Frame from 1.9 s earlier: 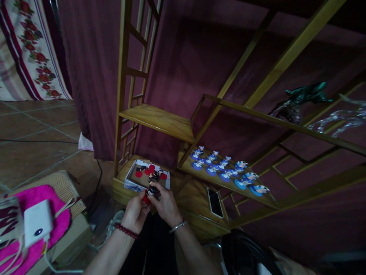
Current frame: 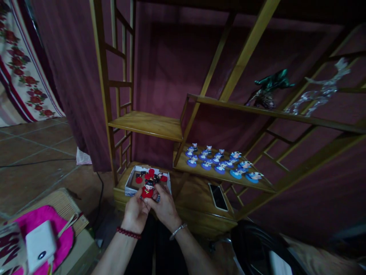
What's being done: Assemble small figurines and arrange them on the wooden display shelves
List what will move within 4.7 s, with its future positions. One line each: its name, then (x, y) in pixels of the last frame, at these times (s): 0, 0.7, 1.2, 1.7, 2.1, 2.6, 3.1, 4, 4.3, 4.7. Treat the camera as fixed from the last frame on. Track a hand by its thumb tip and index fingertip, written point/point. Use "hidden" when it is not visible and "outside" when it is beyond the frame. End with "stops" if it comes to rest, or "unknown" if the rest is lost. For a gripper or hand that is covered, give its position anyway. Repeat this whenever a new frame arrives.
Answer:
black-haired figurine with hair buns: (149, 187) (141, 177) (138, 158) (137, 136) (140, 119) (142, 114) (142, 112) (142, 109) stops
round red figurine base: (148, 194) (141, 185) (138, 166) (136, 143) (139, 126) (141, 120) (141, 118) (140, 114) stops
left hand: (145, 189)/(151, 186) (137, 180)/(139, 176) (131, 164)/(134, 158) (132, 144)/(129, 140) (134, 131)/(132, 125) (133, 125)/(137, 120) (135, 122)/(140, 120) (139, 119)/(141, 119) stops
right hand: (148, 199)/(152, 196) (140, 190)/(143, 183) (135, 171)/(137, 161) (133, 149)/(136, 140) (135, 131)/(138, 123) (138, 125)/(141, 117) unknown

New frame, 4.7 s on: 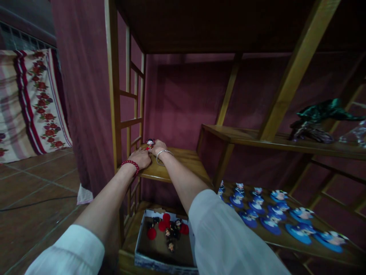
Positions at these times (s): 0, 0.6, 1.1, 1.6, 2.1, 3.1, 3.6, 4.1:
left hand: (148, 157)/(150, 155) (149, 156)/(150, 151) (149, 156)/(150, 151) (150, 156)/(150, 150) (150, 155)/(151, 150) (147, 165)/(150, 161) (156, 188)/(156, 177) (165, 232)/(165, 220)
right hand: (147, 151)/(152, 146) (149, 149)/(152, 146) (150, 150)/(153, 148) (149, 148)/(152, 147) (149, 148)/(153, 146) (152, 161)/(150, 158) (158, 189)/(150, 175) (166, 230)/(159, 217)

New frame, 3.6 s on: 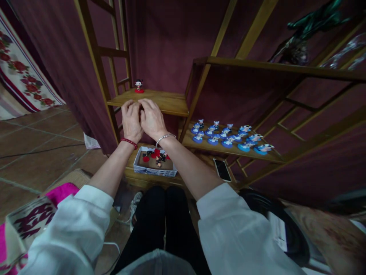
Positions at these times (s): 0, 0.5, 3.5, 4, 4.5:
left hand: (143, 113)/(143, 105) (153, 148)/(154, 143) (156, 159)/(157, 158) (157, 164)/(158, 164) (156, 165)/(159, 163)
right hand: (144, 112)/(137, 102) (154, 145)/(149, 139) (163, 165)/(161, 166) (159, 167)/(158, 160) (158, 169)/(158, 164)

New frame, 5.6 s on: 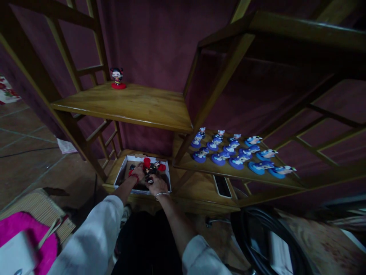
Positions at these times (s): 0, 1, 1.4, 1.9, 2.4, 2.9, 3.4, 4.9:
black-haired figurine in dark and red outfit: (150, 180) (150, 178) (153, 176) (158, 172) (151, 172) (148, 175) (146, 183) (136, 198)
round red figurine base: hidden hidden (144, 172) (143, 173) (141, 181) (140, 186) (141, 193) (135, 206)
left hand: (142, 173)/(146, 167) (143, 175)/(143, 169) (146, 177)/(147, 170) (143, 175)/(143, 172) (138, 184)/(141, 180) (137, 189)/(141, 183) (137, 197)/(141, 188) (127, 206)/(137, 197)
right hand: (147, 184)/(149, 178) (146, 183)/(149, 179) (150, 178)/(152, 175) (152, 171)/(155, 169) (148, 171)/(150, 166) (145, 176)/(147, 167) (148, 187)/(144, 170) (138, 206)/(130, 184)

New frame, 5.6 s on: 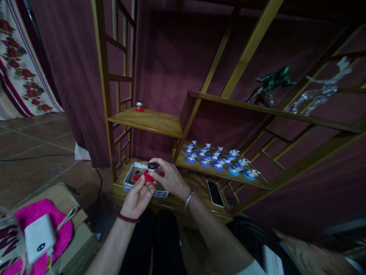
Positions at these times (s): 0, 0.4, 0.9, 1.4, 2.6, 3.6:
black-haired figurine in dark and red outfit: (152, 168) (154, 169) (151, 165) (147, 164) (148, 161) hidden
round red figurine base: (149, 176) (151, 178) (149, 173) (146, 173) (147, 171) (125, 165)
left hand: (146, 176)/(149, 173) (148, 177)/(151, 173) (146, 173)/(150, 170) (142, 172)/(147, 169) (143, 170)/(148, 167) (120, 164)/(127, 156)
right hand: (153, 174)/(148, 164) (154, 175)/(150, 166) (153, 172)/(148, 160) (148, 171)/(144, 160) (149, 168)/(146, 152) (142, 162)/(141, 160)

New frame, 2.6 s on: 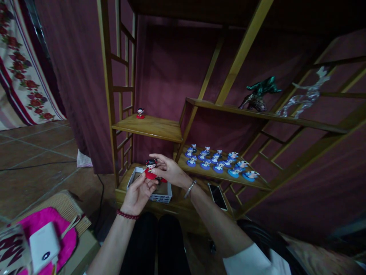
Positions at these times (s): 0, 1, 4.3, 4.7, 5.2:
round red figurine base: (150, 175) (129, 170) (157, 185) (154, 189) (152, 187)
left hand: (146, 174)/(151, 171) (124, 169)/(130, 162) unknown
right hand: (152, 172)/(149, 157) (145, 167)/(144, 164) (155, 188)/(156, 181) (152, 191)/(152, 183) (152, 188)/(150, 185)

